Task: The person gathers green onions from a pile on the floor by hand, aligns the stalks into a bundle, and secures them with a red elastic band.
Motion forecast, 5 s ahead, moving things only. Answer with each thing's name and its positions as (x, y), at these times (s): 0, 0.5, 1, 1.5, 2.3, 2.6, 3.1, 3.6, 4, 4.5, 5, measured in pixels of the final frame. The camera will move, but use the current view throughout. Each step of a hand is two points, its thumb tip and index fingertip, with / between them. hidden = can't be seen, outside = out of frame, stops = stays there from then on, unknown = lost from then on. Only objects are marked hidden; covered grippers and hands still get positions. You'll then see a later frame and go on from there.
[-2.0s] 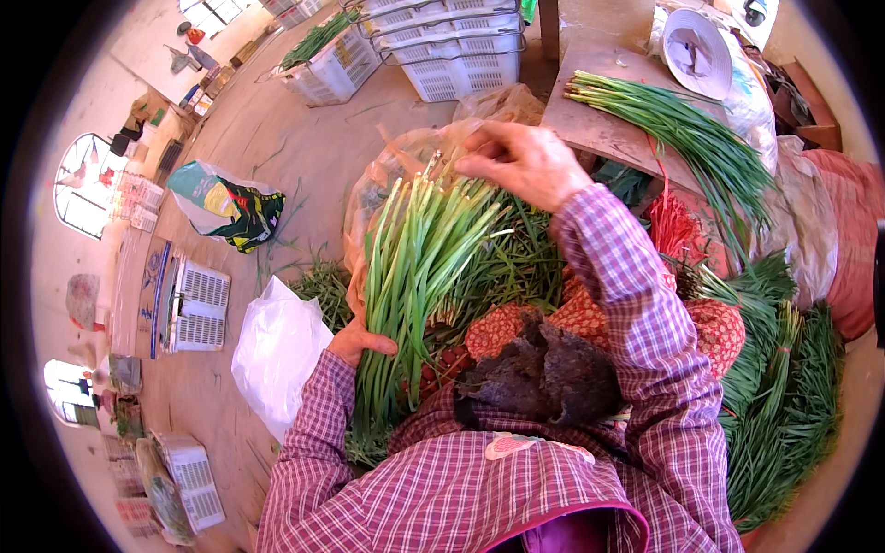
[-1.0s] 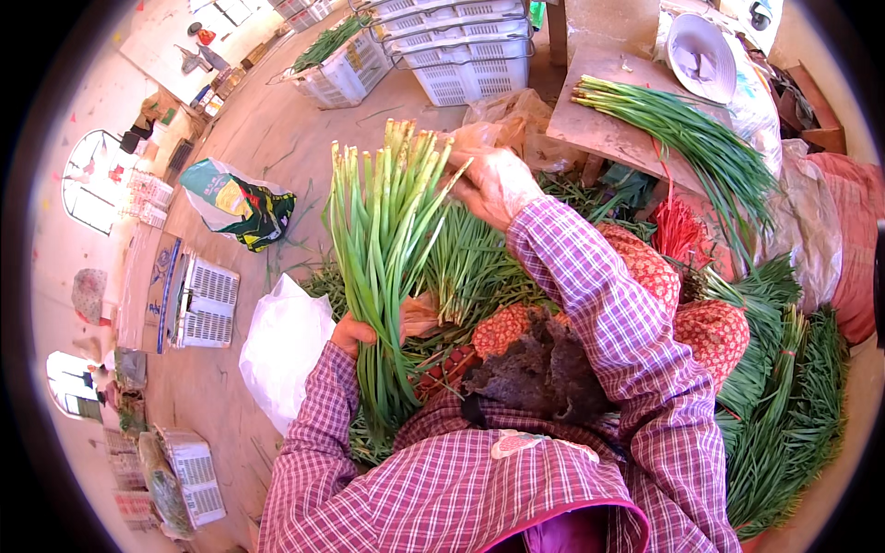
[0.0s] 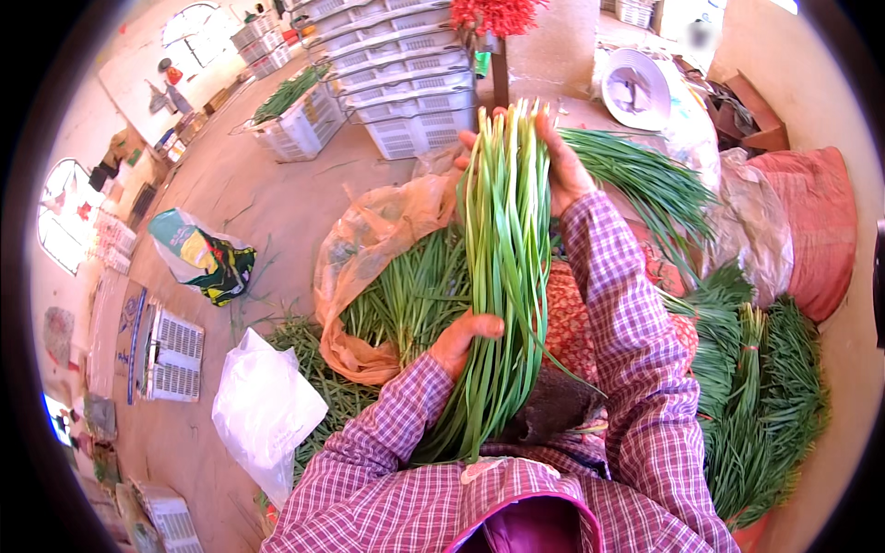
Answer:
bunch of green onions: (506, 270) (502, 290) (481, 289) (309, 225) (445, 276) (420, 274) (366, 234) (369, 243) (353, 218) (477, 118) (665, 89)
left hand: (494, 325)/(520, 317) (425, 249)/(461, 216) (455, 194)/(458, 181) (286, 112)/(305, 102) (413, 166)/(421, 127) (423, 154)/(437, 125) (379, 107)/(375, 94) (395, 129)/(383, 118) (479, 187)/(482, 165) (555, 134)/(543, 107) (605, 41)/(603, 35)
right hand: (544, 111)/(485, 122) (493, 174)/(468, 156) (482, 150)/(470, 144) (470, 75)/(471, 66) (393, 146)/(387, 118) (440, 96)/(425, 87) (388, 172)/(408, 141) (441, 139)/(446, 131) (482, 245)/(485, 196) (425, 232)/(475, 146) (666, 105)/(663, 56)

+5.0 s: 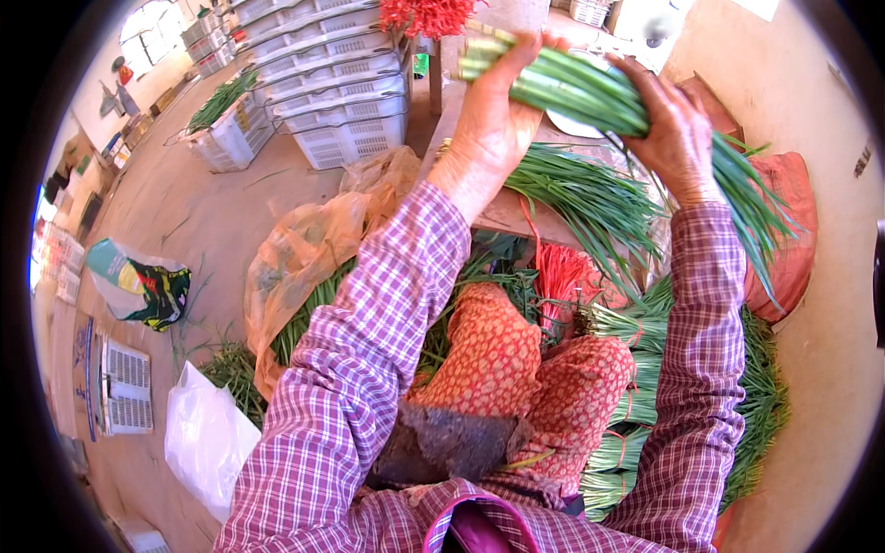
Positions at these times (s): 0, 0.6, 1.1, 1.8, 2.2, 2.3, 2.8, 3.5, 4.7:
bunch of green onions: (608, 104) (552, 170) (522, 161) (555, 168) stops
bunch of green onions: hidden hidden (351, 307) (341, 329) (346, 327) (349, 323) (333, 303) (362, 309) (367, 297)
left hand: (533, 45)/(533, 37) (510, 136)/(503, 111) (402, 154)/(404, 147) (362, 385)/(333, 376) (367, 378)/(335, 370) (367, 378)/(338, 372) (334, 358)/(338, 358) (350, 341)/(364, 341) (380, 357)/(379, 341)
right hand: (608, 119)/(610, 61) (549, 182)/(537, 139) (536, 167)/(536, 130) (398, 302)/(387, 281) (362, 339)/(362, 324) (372, 343)/(372, 328) (329, 337)/(341, 371) (367, 334)/(369, 342) (381, 332)/(403, 314)

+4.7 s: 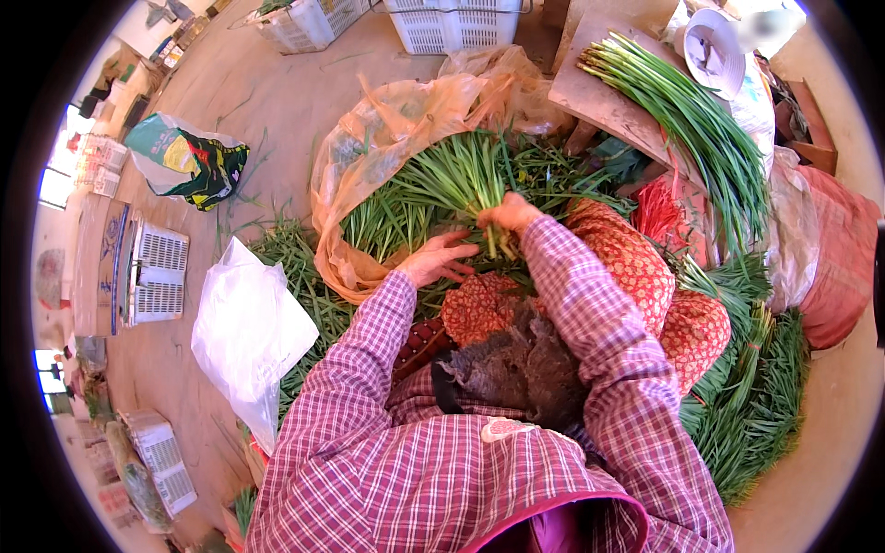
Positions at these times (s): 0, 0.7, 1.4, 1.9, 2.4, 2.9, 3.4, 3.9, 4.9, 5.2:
bunch of green onions: (470, 182) (456, 214) (413, 323) (386, 255) (399, 254) (398, 244) (340, 251) (363, 231) (344, 241) (353, 236)
left hand: (473, 250)/(467, 234) (265, 50)/(378, 32) (380, 363)/(488, 352) (395, 305)/(398, 233) (393, 331)/(395, 257) (383, 318)/(390, 256) (346, 315)/(343, 261) (385, 299)/(364, 231) (361, 305)/(351, 254) (366, 305)/(355, 250)
right hand: (478, 224)/(500, 209) (546, 127)/(503, 114) (443, 143)/(385, 164) (429, 182)/(458, 133) (447, 231)/(448, 174) (509, 155)/(513, 140) (610, 118)/(619, 107) (426, 160)/(435, 142) (579, 115)/(597, 109) (449, 163)/(465, 138)

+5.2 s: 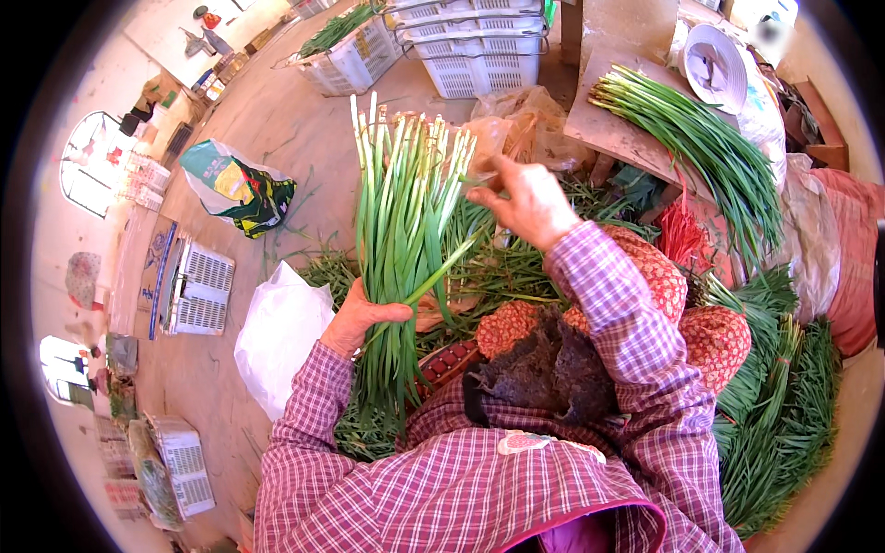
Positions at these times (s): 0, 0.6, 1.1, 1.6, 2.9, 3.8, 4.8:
bunch of green onions: (398, 252) (393, 259) (404, 263) (392, 268) (410, 267) (415, 256) (412, 246)
left hand: (406, 315)/(399, 269) (398, 320)/(396, 275) (402, 331)/(409, 287) (393, 331)/(398, 285) (403, 338)/(397, 281) (409, 324)/(405, 275) (402, 312)/(399, 268)
right hand: (481, 192)/(493, 171) (589, 161)/(593, 149) (451, 204)/(452, 188) (611, 124)/(619, 119) (610, 164)/(613, 152) (499, 194)/(512, 178) (525, 164)/(536, 159)

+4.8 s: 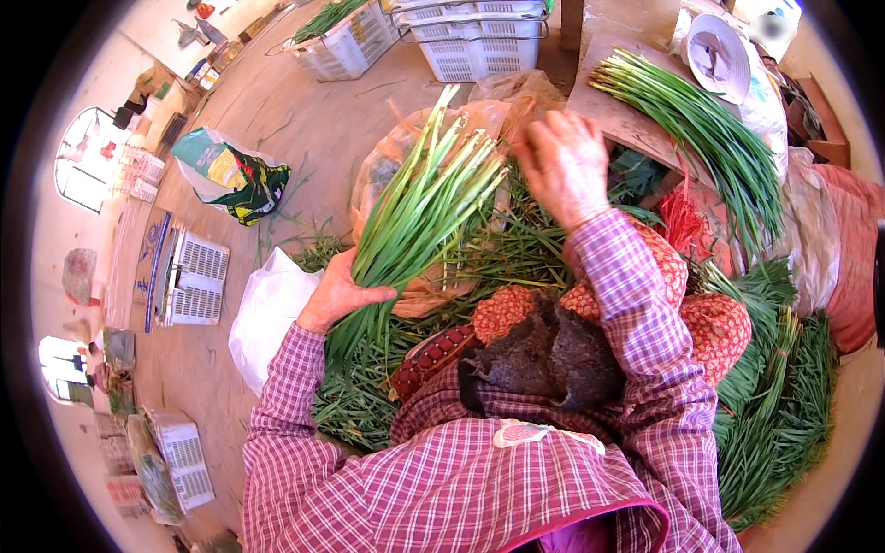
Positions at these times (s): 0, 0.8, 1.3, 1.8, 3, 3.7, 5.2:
bunch of green onions: (405, 228) (374, 221) (364, 228) (364, 227) (398, 234) (377, 240) (538, 176)
left hand: (395, 296)/(392, 252) (346, 237)/(383, 185) (333, 242)/(372, 191) (344, 238)/(377, 188) (403, 290)/(402, 251) (380, 296)/(386, 257) (400, 167)/(408, 135)
right hand: (522, 143)/(534, 139) (465, 183)/(485, 180) (526, 163)/(539, 154) (500, 171)/(505, 166) (474, 156)/(462, 138) (576, 125)/(582, 116) (523, 116)/(492, 131)

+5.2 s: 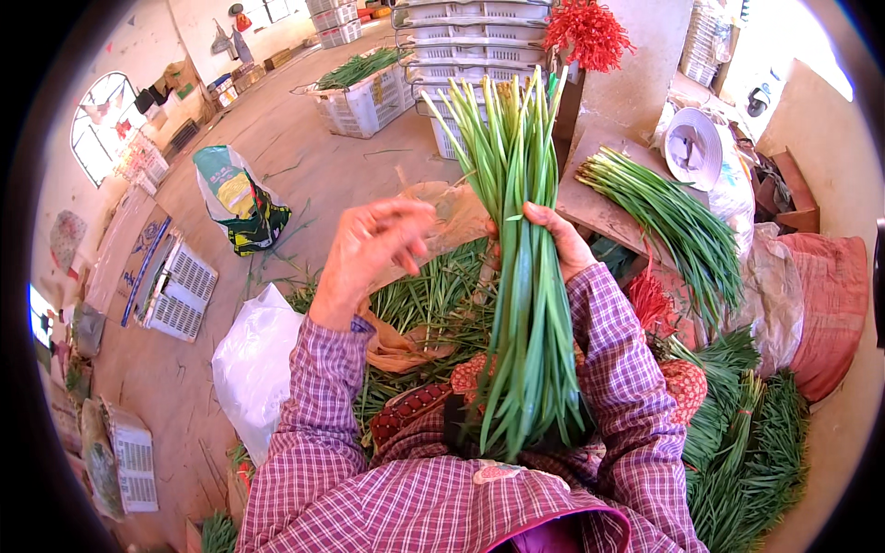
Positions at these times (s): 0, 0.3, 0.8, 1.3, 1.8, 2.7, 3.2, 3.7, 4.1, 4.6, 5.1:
bunch of green onions: (528, 256) (526, 268) (534, 288) (501, 287) (480, 295) (369, 142) (515, 108) (723, 168) (666, 201) (669, 207) (674, 215)
left hand: (431, 234)/(435, 209) (453, 224)/(450, 215) (425, 313)/(426, 320) (409, 229)/(440, 198) (432, 196)/(475, 165) (329, 39)/(339, 37) outside (684, 109)/(683, 110) (618, 127)/(603, 111) (629, 222)/(663, 178) (632, 212)/(655, 177)
right hand: (524, 208)/(496, 216) (525, 237)/(490, 241) (532, 260)/(498, 267) (510, 298)/(472, 281) (541, 247)/(520, 188) (526, 268)/(523, 226) (483, 180)/(562, 75) (715, 190)/(722, 140) (655, 217)/(657, 175) (656, 218)/(666, 180) (656, 274)/(652, 265)

